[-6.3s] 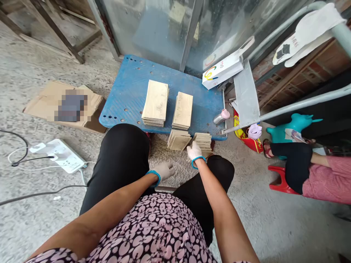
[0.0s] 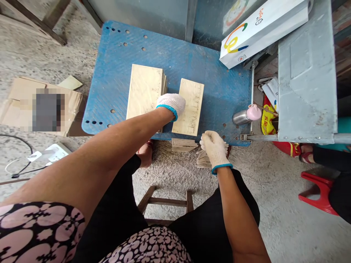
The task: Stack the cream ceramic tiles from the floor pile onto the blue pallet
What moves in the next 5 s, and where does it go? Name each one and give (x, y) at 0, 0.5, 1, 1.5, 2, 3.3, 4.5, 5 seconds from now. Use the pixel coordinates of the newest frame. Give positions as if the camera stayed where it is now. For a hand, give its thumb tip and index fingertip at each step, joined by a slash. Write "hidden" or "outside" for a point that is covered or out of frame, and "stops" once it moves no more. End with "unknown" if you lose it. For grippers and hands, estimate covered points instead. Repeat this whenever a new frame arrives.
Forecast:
cream ceramic tile: hidden hidden hidden (184, 149) (184, 149) (181, 156) (200, 138) (207, 134)
left hand: (177, 110)/(179, 110) (181, 124)/(173, 116) (182, 137)/(176, 123) (176, 141)/(169, 131) (176, 156)/(175, 152) (177, 158)/(176, 158) (188, 139)/(188, 141) unknown
right hand: (201, 134)/(203, 133) (197, 137)/(200, 131) (193, 139)/(192, 128) (200, 138)/(203, 129) (204, 138)/(206, 130) (202, 140)/(205, 133) (213, 130)/(209, 133) (218, 126)/(213, 129)

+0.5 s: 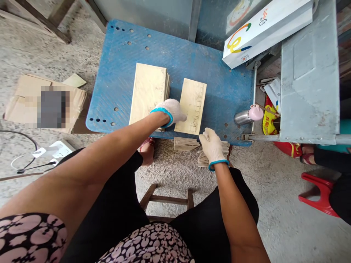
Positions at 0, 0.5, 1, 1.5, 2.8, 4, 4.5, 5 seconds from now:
cream ceramic tile: hidden hidden (186, 148) (186, 148) (183, 155) (203, 137) (209, 134) (204, 113)
left hand: (184, 123)/(176, 114) (184, 136)/(178, 122) (179, 140)/(172, 130) (178, 154)/(177, 151) (179, 157)/(178, 157) (191, 137)/(191, 140) unknown
right hand: (200, 136)/(202, 130) (195, 138)/(194, 127) (203, 138)/(205, 129) (206, 138)/(208, 129) (204, 139)/(207, 132) (215, 129)/(211, 132) (221, 126)/(216, 129) (213, 104)/(210, 110)

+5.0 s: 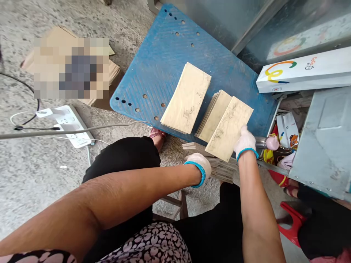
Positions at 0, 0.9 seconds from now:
left hand: (201, 171)/(200, 172) (200, 178)/(203, 175)

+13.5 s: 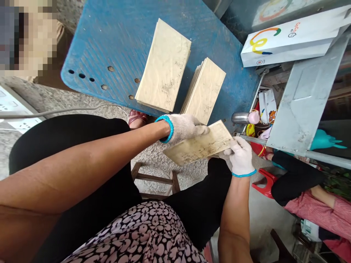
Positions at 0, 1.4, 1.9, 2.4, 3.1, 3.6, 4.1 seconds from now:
cream ceramic tile: (200, 144) hidden hidden (204, 94) (217, 98) stops
right hand: (230, 141)/(228, 143) (261, 129)/(247, 129) (253, 126)/(243, 127) (250, 126)/(241, 127) (256, 127)/(246, 130) (248, 126)/(240, 127) (246, 126)/(240, 128)

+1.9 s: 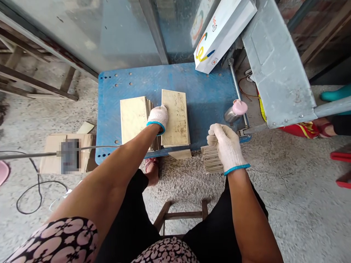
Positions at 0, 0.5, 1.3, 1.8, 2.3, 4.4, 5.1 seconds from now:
cream ceramic tile: (180, 154) (180, 154) (180, 154) hidden hidden (174, 117) (175, 117)

